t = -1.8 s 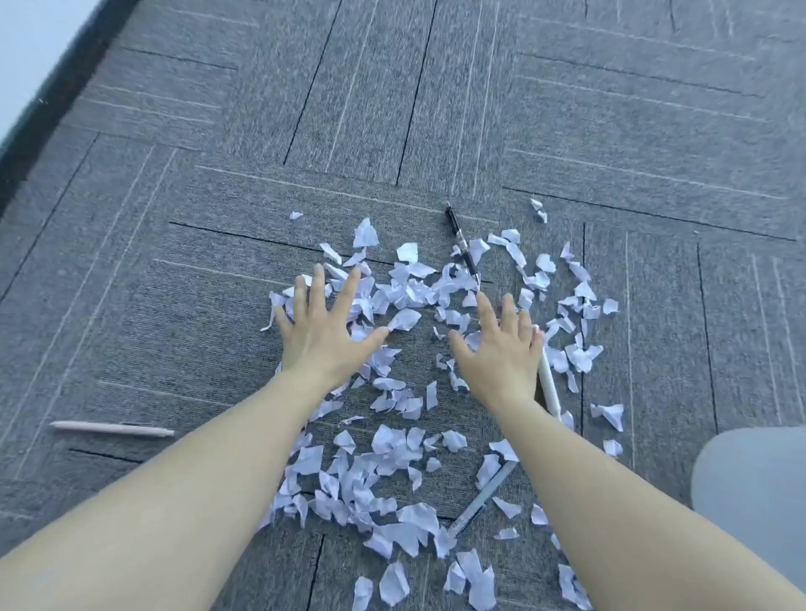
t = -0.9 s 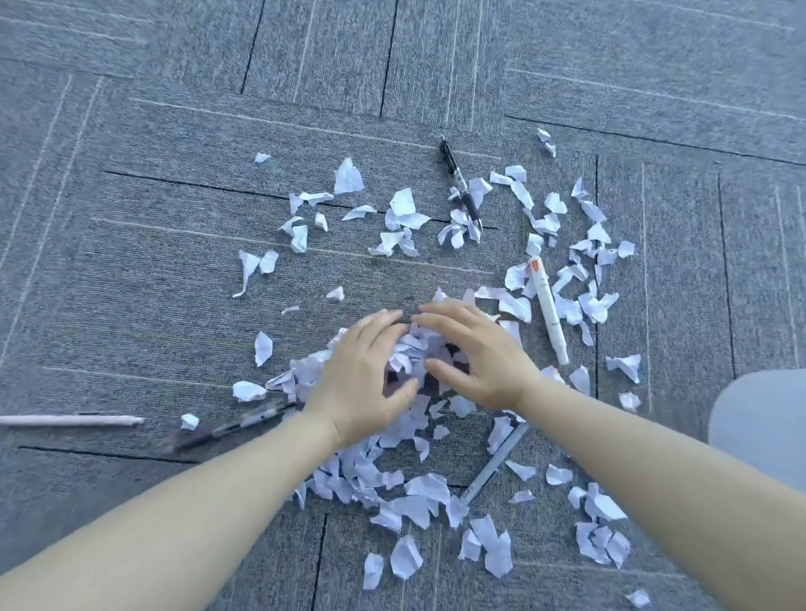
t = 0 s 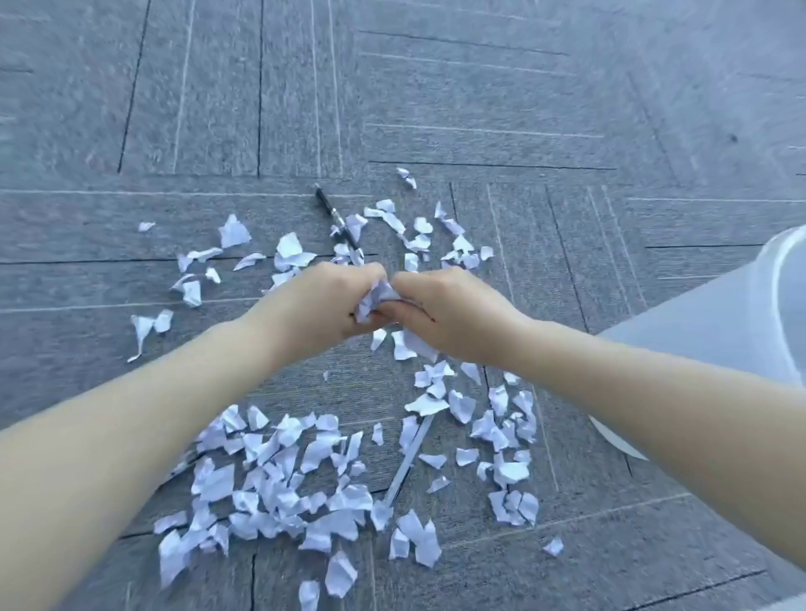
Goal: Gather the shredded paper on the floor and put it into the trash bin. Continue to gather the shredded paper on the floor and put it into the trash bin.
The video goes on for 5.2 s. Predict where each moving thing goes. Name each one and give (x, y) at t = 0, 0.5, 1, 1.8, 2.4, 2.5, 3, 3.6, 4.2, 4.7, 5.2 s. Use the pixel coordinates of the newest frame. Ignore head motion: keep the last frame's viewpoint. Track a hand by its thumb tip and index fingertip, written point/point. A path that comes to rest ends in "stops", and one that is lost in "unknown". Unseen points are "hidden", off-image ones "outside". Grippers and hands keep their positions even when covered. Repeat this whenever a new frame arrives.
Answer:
bunch of white paper scraps: (378, 300) outside outside hidden hidden hidden hidden hidden hidden hidden hidden
bunch of white paper scraps: (445, 276) (445, 276) (445, 276) (445, 276) (451, 307) (455, 317) (453, 391) (450, 404) (436, 392) outside outside
left hand: (392, 313)/(368, 300) outside outside (369, 276)/(381, 237) (391, 298)/(409, 280) (394, 302)/(406, 285) (402, 403)/(412, 392) (461, 436)/(441, 360) (413, 366)/(390, 381) (757, 186)/(727, 234) outside
right hand: (378, 302)/(410, 314) outside outside (442, 258)/(438, 224) (466, 312)/(453, 293) (464, 281)/(460, 254) (479, 405)/(460, 377) (446, 422)/(449, 366) (466, 408)/(470, 414) outside/(800, 245) outside

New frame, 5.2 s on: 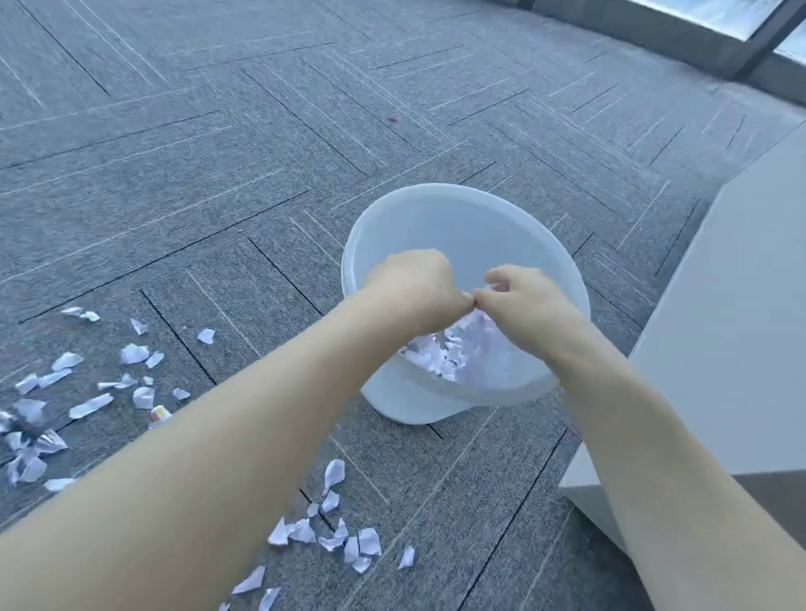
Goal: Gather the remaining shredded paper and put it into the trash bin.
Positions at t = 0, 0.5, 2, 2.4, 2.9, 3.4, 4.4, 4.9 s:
bunch of white paper scraps: outside outside outside outside outside outside (53, 284) (473, 266)
left hand: (466, 289)/(438, 306) (131, 372)/(146, 374) outside outside outside outside (67, 295)/(93, 280) (466, 272)/(451, 257)
right hand: (472, 295)/(477, 284) (155, 375)/(129, 384) outside outside outside outside (125, 287)/(127, 296) (469, 275)/(474, 259)

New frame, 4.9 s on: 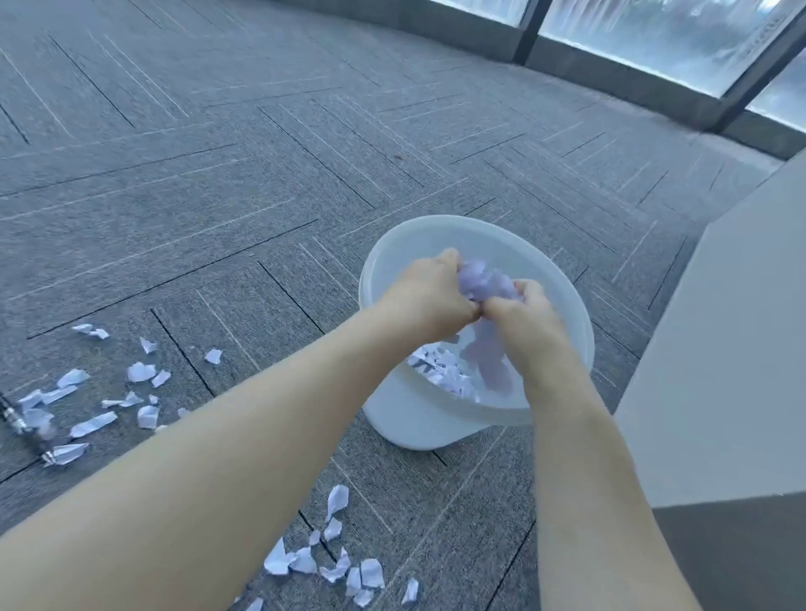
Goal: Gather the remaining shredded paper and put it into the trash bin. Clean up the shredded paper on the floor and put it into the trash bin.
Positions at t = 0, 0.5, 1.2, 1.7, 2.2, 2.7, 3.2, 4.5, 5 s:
black pen: (23, 426) (23, 426) (23, 426) outside outside outside stops
thick white pen with orange mark: (194, 468) (194, 468) (194, 468) (194, 468) (194, 468) (194, 468) (194, 468) (191, 524) (170, 509)
left hand: (479, 298)/(464, 284) (271, 281)/(287, 284) (64, 435)/(53, 381) (39, 428)/(16, 377) (67, 460)/(82, 439) (84, 476)/(105, 440) (71, 484)/(48, 441) (123, 593)/(106, 509) outside/(103, 601)
right hand: (481, 301)/(485, 286) (293, 277)/(268, 267) (109, 407)/(110, 373) (133, 366)/(133, 330) (184, 371)/(185, 343) (119, 510)/(107, 515) (84, 358)/(70, 318) (202, 497)/(163, 488) (164, 520)/(180, 510)

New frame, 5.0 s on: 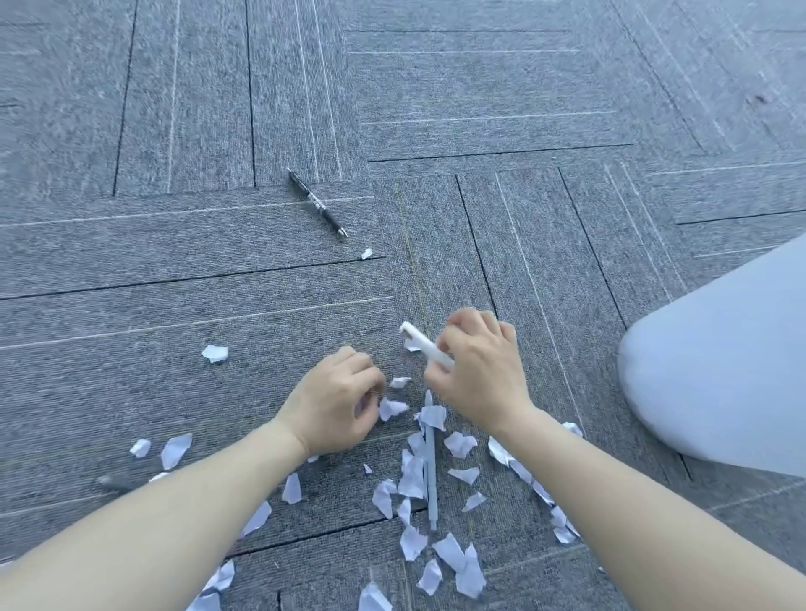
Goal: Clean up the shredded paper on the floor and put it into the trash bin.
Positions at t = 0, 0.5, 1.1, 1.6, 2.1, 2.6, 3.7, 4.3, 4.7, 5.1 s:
bunch of white paper scraps: (422, 454) (422, 454) (412, 424) (438, 435) (414, 434) (406, 424) (407, 491) (412, 558) (423, 483) (730, 318)
thick white pen with orange mark: (435, 352) (439, 287) (451, 293) stops
light blue pen: (431, 460) (431, 460) (431, 460) (431, 460) (435, 441) (431, 415) (451, 368) stops
left hand: (372, 393)/(378, 389) (379, 286)/(394, 249) (375, 432)/(383, 364) (425, 493)/(436, 395) (405, 424)/(400, 378) (397, 419)/(396, 373) (377, 528)/(357, 432) outside/(411, 500) (384, 475)/(402, 471) (654, 294)/(655, 305)
right hand: (436, 358)/(445, 357) (452, 306)/(443, 295) (459, 413)/(445, 382) (466, 459)/(481, 406) (448, 422)/(449, 403) (442, 422)/(449, 434) (463, 513)/(483, 450) (410, 594)/(417, 492) (434, 492)/(440, 466) (688, 307)/(675, 316)

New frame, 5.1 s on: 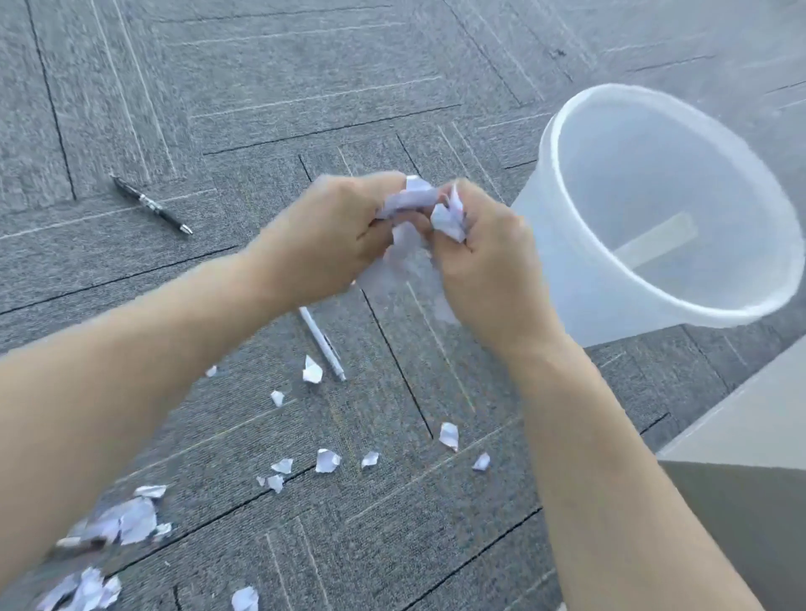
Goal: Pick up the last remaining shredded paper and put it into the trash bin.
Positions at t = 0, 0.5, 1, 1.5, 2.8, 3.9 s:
bunch of white paper scraps: (422, 212) (686, 180) hidden hidden hidden hidden
bunch of white paper scraps: (107, 548) (107, 548) (107, 548) (107, 548) (58, 590) (92, 610)
clear pen with gray grip: (16, 529) (16, 529) (16, 529) (16, 529) (13, 510) (27, 520)
left hand: (396, 210)/(413, 222) (689, 161)/(668, 182) (551, 137)/(571, 141) (156, 432)/(156, 389) outside outside/(62, 577)
right hand: (429, 216)/(431, 228) (699, 171)/(680, 178) (600, 109)/(576, 95) (293, 400)/(274, 360) (96, 529)/(57, 536) (147, 572)/(102, 571)

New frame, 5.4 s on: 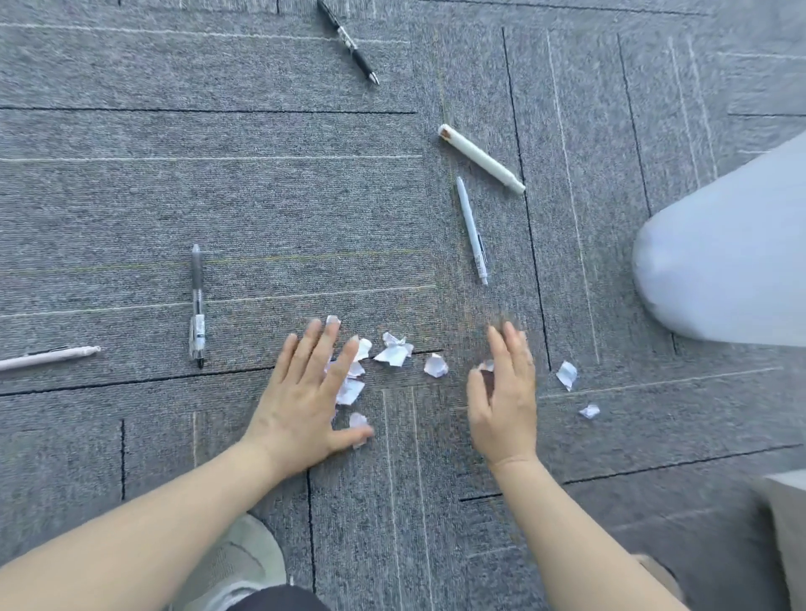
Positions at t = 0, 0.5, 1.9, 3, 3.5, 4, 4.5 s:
bunch of white paper scraps: (355, 368) (391, 363) (349, 354) outside outside hidden hidden
left hand: (373, 427)/(348, 333) (406, 400)/(408, 335) (352, 359)/(335, 327) outside outside (312, 342)/(310, 318) (324, 358)/(307, 363)
right hand: (480, 368)/(491, 330) (554, 386)/(581, 358) (351, 356)/(354, 337) outside outside (439, 335)/(424, 307) (440, 345)/(443, 354)

